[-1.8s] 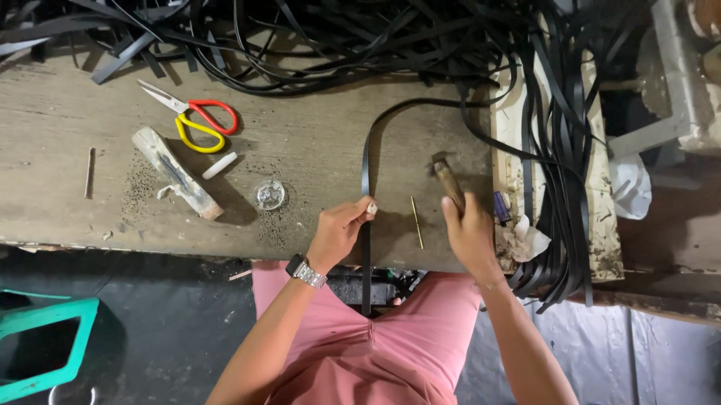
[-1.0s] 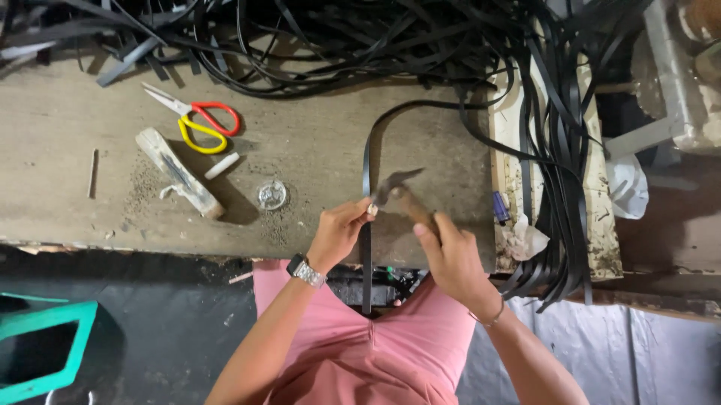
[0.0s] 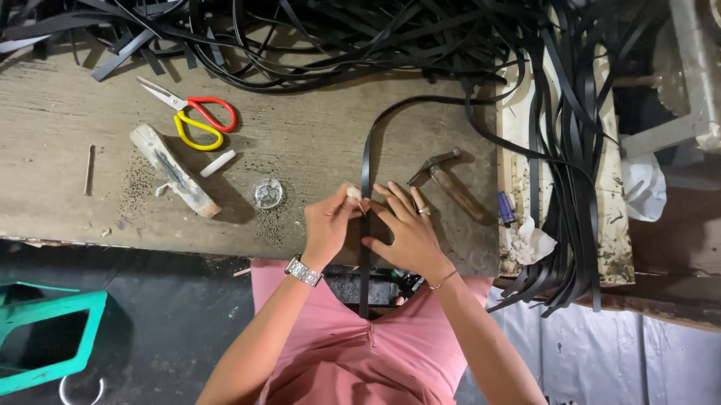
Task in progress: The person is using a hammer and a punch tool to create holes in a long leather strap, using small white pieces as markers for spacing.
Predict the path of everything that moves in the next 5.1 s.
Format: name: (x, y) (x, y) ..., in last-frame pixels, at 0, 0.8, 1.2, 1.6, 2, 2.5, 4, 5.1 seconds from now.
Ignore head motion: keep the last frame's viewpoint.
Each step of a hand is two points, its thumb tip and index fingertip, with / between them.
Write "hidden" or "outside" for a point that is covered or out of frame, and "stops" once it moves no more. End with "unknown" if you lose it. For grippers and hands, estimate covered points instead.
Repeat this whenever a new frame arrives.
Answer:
claw hammer with wooden handle: (448, 183) (448, 183) (448, 183) (448, 183) (444, 189) (419, 217) (448, 182) (447, 181)
metal punch with white wrapped grip: (355, 196) (359, 197) (361, 199) (364, 204) (367, 207) (369, 208) (356, 194) (368, 202)
left hand: (353, 198)/(352, 182) (363, 201)/(362, 185) (364, 202)/(366, 188) (370, 207)/(372, 193) (368, 209)/(372, 195) (368, 210)/(375, 197) (358, 196)/(353, 179) (369, 205)/(372, 190)
right hand: (360, 242)/(366, 200) (359, 249)/(368, 206) (360, 251)/(367, 206) (435, 204)/(444, 174) (443, 204)/(458, 205) (419, 236)/(431, 240) (354, 248)/(366, 204) (444, 197)/(460, 191)

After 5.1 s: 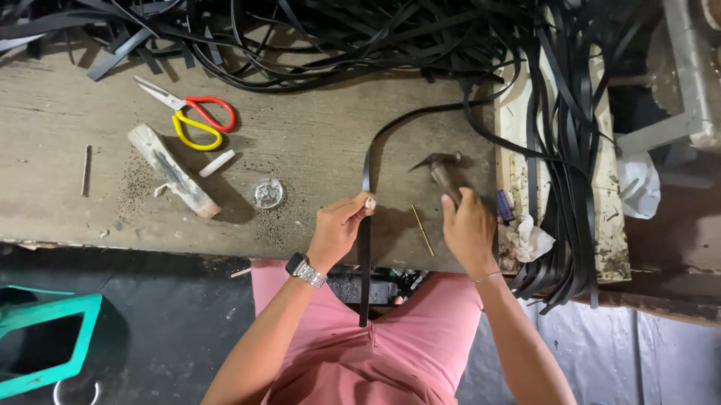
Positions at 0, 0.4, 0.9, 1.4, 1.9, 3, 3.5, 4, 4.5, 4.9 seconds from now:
claw hammer with wooden handle: (447, 183) (406, 202) (414, 195) (444, 180) (444, 180) (444, 180) (444, 180) (442, 181) (418, 198) (427, 205)
metal punch with white wrapped grip: (370, 204) (374, 206) (374, 204) (371, 203) (355, 188) (357, 190) (361, 191) (369, 199) stops
left hand: (370, 207)/(374, 192) (371, 209)/(378, 194) (372, 208)/(378, 193) (376, 208)/(377, 192) (354, 190)/(349, 174) (357, 194)/(354, 177) (361, 196)/(359, 180) (369, 204)/(372, 189) stops
right hand: (444, 199)/(459, 193) (411, 223)/(423, 231) (420, 218)/(431, 227) (382, 226)/(388, 188) (361, 243)/(370, 201) (363, 244)/(370, 201) (364, 245)/(373, 201) (443, 198)/(457, 181) (416, 221)/(436, 235) (418, 232)/(433, 233)

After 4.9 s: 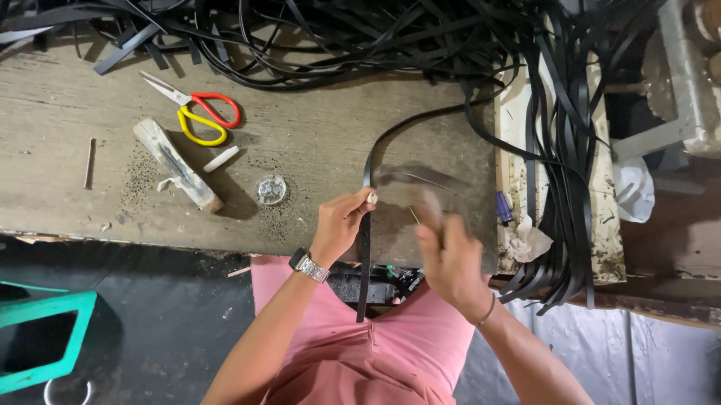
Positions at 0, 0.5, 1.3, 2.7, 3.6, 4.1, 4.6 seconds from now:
claw hammer with wooden handle: (428, 205) (442, 183) (444, 188) (439, 185) (416, 200) (446, 188) (446, 188)
metal punch with white wrapped grip: (372, 198) (370, 201) (346, 187) (371, 200) (372, 203) (370, 202) (350, 185)
left hand: (370, 205)/(373, 187) (370, 205)/(373, 187) (344, 187)/(345, 174) (370, 204)/(376, 189) (372, 207)/(374, 192) (371, 207)/(372, 191) (350, 188)/(349, 175)
right hand: (418, 231)/(433, 234) (443, 199)/(456, 188) (362, 238)/(366, 202) (439, 203)/(452, 194) (416, 222)/(428, 214) (375, 226)/(382, 197) (373, 226)/(379, 200)

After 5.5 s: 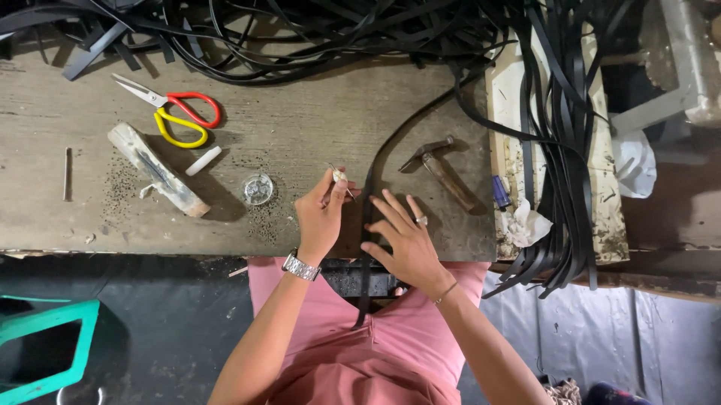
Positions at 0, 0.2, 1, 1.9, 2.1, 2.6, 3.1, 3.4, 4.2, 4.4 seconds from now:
claw hammer with wooden handle: (443, 174) (443, 174) (443, 174) (443, 174) (443, 174) (448, 171) (429, 197) (409, 190) (446, 172) (446, 172)
metal punch with white wrapped grip: (340, 179) (341, 178) (346, 181) (358, 187) (365, 190) (371, 195) (371, 195) (370, 194) (344, 176) (350, 176)
left hand: (339, 180)/(339, 166) (342, 180)/(342, 167) (347, 184)/(343, 168) (362, 192)/(357, 176) (366, 197)/(367, 182) (370, 198)/(374, 181) (368, 200)/(372, 182) (367, 200)/(372, 182) (341, 179)/(344, 166) (353, 181)/(347, 165)
right hand: (359, 245)/(368, 227) (356, 239)/(367, 197) (358, 253)/(363, 193) (357, 254)/(367, 184) (368, 239)/(384, 171) (446, 189)/(459, 183) (425, 219)/(430, 223) (415, 208)/(426, 215) (358, 226)/(366, 185) (357, 233)/(365, 195)

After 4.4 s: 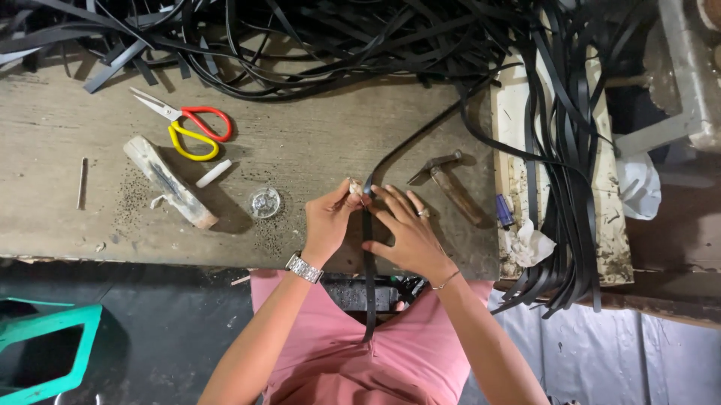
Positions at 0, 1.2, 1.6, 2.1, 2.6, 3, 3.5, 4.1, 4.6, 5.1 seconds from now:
claw hammer with wooden handle: (448, 187) (446, 184) (404, 205) (411, 200) (454, 193) stops
metal punch with white wrapped grip: (355, 189) (370, 202) (374, 202) (373, 201) (372, 204) (336, 187) (317, 204) (318, 206) (327, 216) (390, 274)
long black leather strap: (375, 171) (371, 175) (370, 176) (370, 180) (370, 180) (374, 190) (361, 193) stops
left hand: (357, 193)/(352, 178) (371, 204)/(373, 187) (369, 205)/(376, 186) (369, 207)/(374, 189) (374, 209)/(374, 192) (330, 188)/(337, 176) (311, 205)/(319, 194) (315, 207)/(320, 195) (330, 220)/(331, 211) (384, 294)/(399, 281)
right hand: (360, 246)/(369, 208) (446, 199)/(460, 190) (405, 224)/(415, 233) (412, 218)/(424, 226) (383, 230)/(399, 195) (355, 246)/(375, 205) (362, 250)/(364, 213) (362, 277)/(371, 239) (387, 291)/(382, 286) (394, 299)/(387, 303)

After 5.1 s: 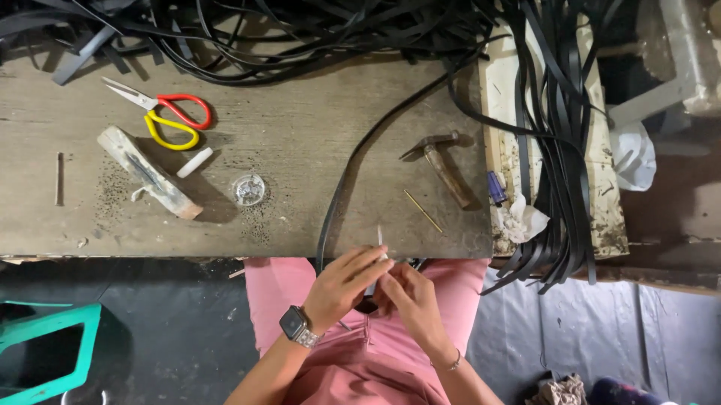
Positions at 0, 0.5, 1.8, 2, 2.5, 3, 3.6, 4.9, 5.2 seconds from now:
metal punch with white wrapped grip: (382, 253) (404, 269) (393, 276) (399, 275) (403, 274) (400, 273) (351, 254) (409, 208) (397, 207)
left hand: (376, 274)/(391, 260) (379, 279)/(392, 266) (367, 273)/(380, 255) (369, 273)/(380, 257) (369, 273)/(379, 256) (378, 274)/(383, 259) (353, 253)/(358, 246) (324, 258)/(311, 245) (345, 271)/(339, 252)
right hand: (387, 278)/(381, 282) (404, 290)/(397, 291) (391, 294)/(395, 296) (393, 295)/(396, 299) (406, 288)/(396, 302) (410, 289)/(396, 305) (390, 266)/(415, 233) (409, 226)/(416, 228) (369, 250)/(368, 231)

